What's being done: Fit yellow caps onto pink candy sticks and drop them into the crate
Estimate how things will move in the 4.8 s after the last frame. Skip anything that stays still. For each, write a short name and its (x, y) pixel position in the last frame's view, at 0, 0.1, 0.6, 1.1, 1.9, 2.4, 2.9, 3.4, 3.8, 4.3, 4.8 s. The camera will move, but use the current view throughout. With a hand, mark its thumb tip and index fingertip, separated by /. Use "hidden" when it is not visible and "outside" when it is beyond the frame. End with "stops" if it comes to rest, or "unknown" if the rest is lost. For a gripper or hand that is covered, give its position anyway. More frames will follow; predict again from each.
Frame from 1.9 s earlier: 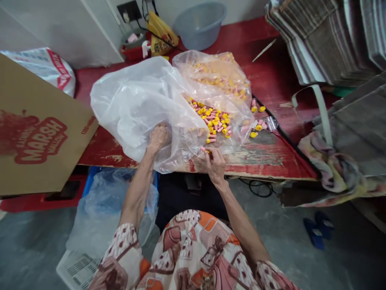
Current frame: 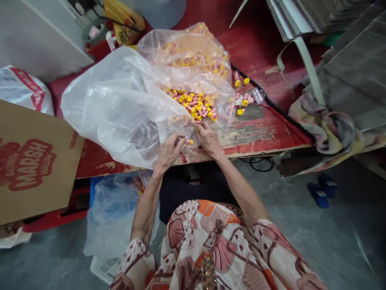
pink candy stick with yellow cap: hidden hidden (198, 136) (204, 138) (203, 137) (199, 143) (195, 142) (191, 140) (191, 141) (198, 146) (196, 142)
left hand: (186, 140)/(185, 139) (189, 141)/(188, 139) (192, 142)/(192, 142) (190, 138)/(190, 138) (194, 138)/(197, 138) (189, 133)/(190, 125) (183, 138)/(184, 128) (137, 179)/(136, 174) (186, 148)/(181, 139) (186, 143)/(187, 141) (189, 140)/(191, 140)
right hand: (196, 130)/(191, 125) (200, 128)/(197, 124) (197, 134)/(196, 138) (206, 132)/(205, 136) (205, 132)/(206, 137) (199, 135)/(203, 140) (200, 135)/(204, 139) (195, 138)/(199, 141) (194, 139)/(198, 143) (199, 138)/(201, 141) (198, 137)/(201, 141)

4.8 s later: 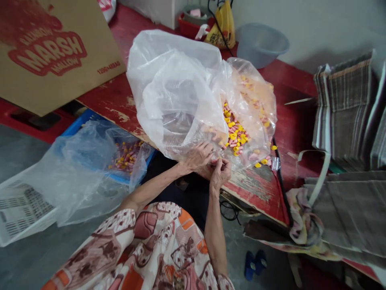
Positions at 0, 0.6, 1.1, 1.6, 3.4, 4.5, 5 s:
pink candy stick with yellow cap: (215, 160) (201, 155) (204, 157) (207, 158) hidden hidden hidden
left hand: (210, 153)/(212, 154) (195, 151)/(196, 152) (129, 151)/(128, 150) (186, 130)/(187, 128) (209, 157)/(209, 156) (192, 152)/(192, 155) (152, 134)/(155, 135)
right hand: (223, 157)/(218, 161) (206, 150)/(206, 155) (209, 153)/(208, 156) (213, 152)/(209, 155) (221, 149)/(219, 147) (207, 148)/(205, 154) (206, 149)/(204, 154)

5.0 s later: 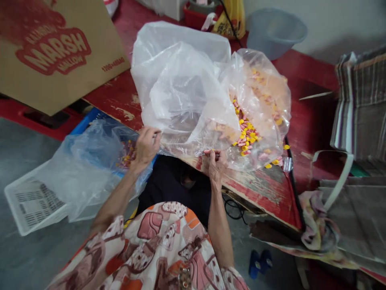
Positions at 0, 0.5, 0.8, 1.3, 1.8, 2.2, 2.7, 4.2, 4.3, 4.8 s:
pink candy stick with yellow cap: (208, 152) (215, 149) (211, 147) (213, 155) (215, 156) (216, 156) (218, 157) hidden hidden hidden
pink candy stick with yellow cap: hidden hidden hidden hidden hidden hidden (236, 152) (211, 156) stops
small clear plastic tube: hidden hidden (190, 135) (204, 147) (208, 149) (211, 149) (214, 150) hidden hidden hidden
left hand: (157, 132)/(160, 133) (184, 121)/(189, 112) (195, 135)/(193, 129) (211, 148)/(206, 146) (219, 159)/(221, 158) (220, 156)/(221, 155) (220, 154)/(215, 152) (145, 151)/(142, 149) (141, 151)/(139, 147) (191, 118)/(191, 115)
right hand: (213, 148)/(210, 153) (221, 148)/(216, 153) (218, 145)/(214, 152) (218, 151)/(216, 160) (247, 161)/(243, 158) (243, 150)/(243, 147) (235, 153)/(233, 151) (211, 159)/(210, 154) (211, 158)/(210, 154) (209, 157)/(206, 155)

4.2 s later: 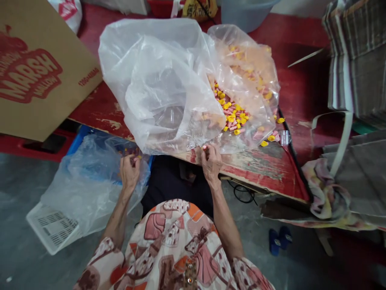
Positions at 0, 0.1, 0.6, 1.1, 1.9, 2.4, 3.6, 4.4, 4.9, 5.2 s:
pink candy stick with yellow cap: hidden hidden hidden hidden hidden hidden (196, 148) (198, 148) (207, 148) (198, 146)
left hand: (138, 157)/(135, 155) (134, 158)/(131, 154) (177, 114)/(176, 111) (202, 144)/(204, 140) (200, 151)/(203, 151) (201, 144)/(202, 131) (139, 149)/(139, 142) (181, 134)/(181, 129) (195, 153)/(200, 153) (196, 150)/(203, 146)
right hand: (204, 150)/(203, 146) (204, 150)/(203, 146) (201, 149)/(199, 147) (200, 149)/(198, 147) (219, 148)/(217, 142) (224, 127)/(222, 126) (199, 150)/(198, 146) (198, 150)/(197, 148) (212, 151)/(209, 144) (221, 133)/(220, 127)

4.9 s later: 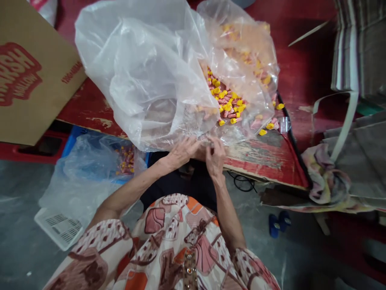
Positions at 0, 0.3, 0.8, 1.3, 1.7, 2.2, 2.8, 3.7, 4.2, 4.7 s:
pink candy stick with yellow cap: (204, 141) (195, 140) (198, 143) (192, 145) (190, 146) (186, 147) hidden hidden hidden hidden
pink candy stick with yellow cap: hidden hidden (218, 125) (209, 134) (203, 139) (201, 141) (192, 143) (191, 141) (194, 146) (194, 141)
left hand: (192, 147)/(197, 147) (193, 144)/(199, 140) (199, 146)/(199, 145) (195, 138)/(190, 132) (197, 147)/(200, 140) (191, 149)/(192, 140) (123, 159)/(120, 155) (167, 124)/(168, 118) (190, 147)/(190, 145) (194, 142)/(194, 141)
right hand: (209, 144)/(206, 136) (218, 125)/(216, 119) (216, 124)/(214, 122) (210, 137)/(208, 134) (204, 140)/(199, 138) (201, 143)/(198, 139) (194, 146)/(191, 141) (194, 141)/(193, 141) (195, 147)/(193, 140) (230, 121)/(230, 111)

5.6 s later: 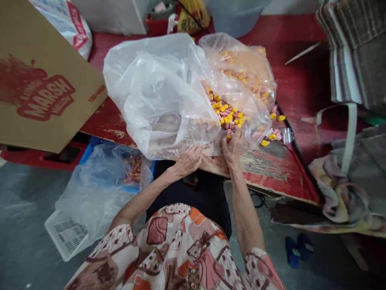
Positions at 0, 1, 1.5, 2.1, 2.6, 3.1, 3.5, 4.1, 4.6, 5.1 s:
pink candy stick with yellow cap: (229, 135) (202, 150) (197, 151) (195, 153) (193, 158) (195, 159) hidden hidden hidden hidden
left hand: (198, 156)/(207, 149) (189, 157)/(193, 154) (139, 155)/(140, 153) (158, 124)/(158, 120) (191, 154)/(190, 154) (196, 156)/(197, 145) (203, 157)/(204, 156) (207, 158)/(209, 158) (197, 162)/(199, 160) unknown
right hand: (227, 136)/(230, 125) (203, 152)/(201, 148) (199, 153)/(194, 149) (196, 152)/(195, 151) (191, 159)/(191, 154) (220, 130)/(221, 122) (224, 131)/(223, 124) (219, 129)/(217, 124) (224, 132)/(220, 127) (208, 152)/(208, 149)

